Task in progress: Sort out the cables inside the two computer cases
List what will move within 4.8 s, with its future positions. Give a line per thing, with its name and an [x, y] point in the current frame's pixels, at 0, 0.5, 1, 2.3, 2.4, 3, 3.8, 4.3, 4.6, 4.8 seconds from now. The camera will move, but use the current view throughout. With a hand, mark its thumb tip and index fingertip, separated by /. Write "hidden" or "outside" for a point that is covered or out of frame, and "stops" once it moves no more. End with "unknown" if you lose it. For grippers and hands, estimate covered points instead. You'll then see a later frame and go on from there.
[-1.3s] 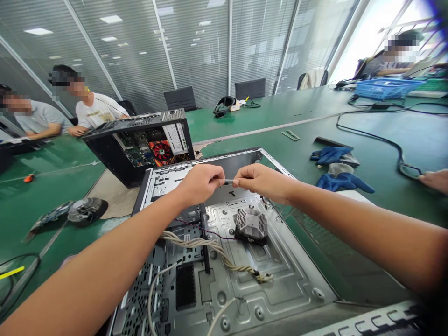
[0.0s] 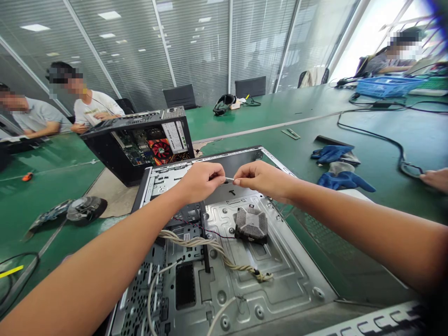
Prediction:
right hand: [233, 183]/[236, 187] [235, 184]/[238, 186] [232, 186]/[239, 188] [229, 189]/[240, 199] [229, 187]/[238, 197] [228, 188]/[234, 197] [231, 189]/[237, 195] [231, 189]/[235, 196] [230, 190]/[234, 195] [229, 189]/[232, 193]

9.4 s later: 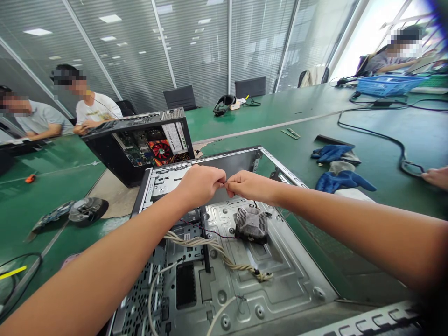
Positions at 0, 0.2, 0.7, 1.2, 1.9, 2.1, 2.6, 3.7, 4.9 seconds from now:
right hand: [227, 188]/[231, 198] [228, 188]/[230, 197] [227, 186]/[231, 197] [226, 189]/[229, 198] [227, 188]/[229, 198] [227, 188]/[230, 197] [228, 192]/[230, 201] [222, 183]/[226, 192] [222, 185]/[224, 193]

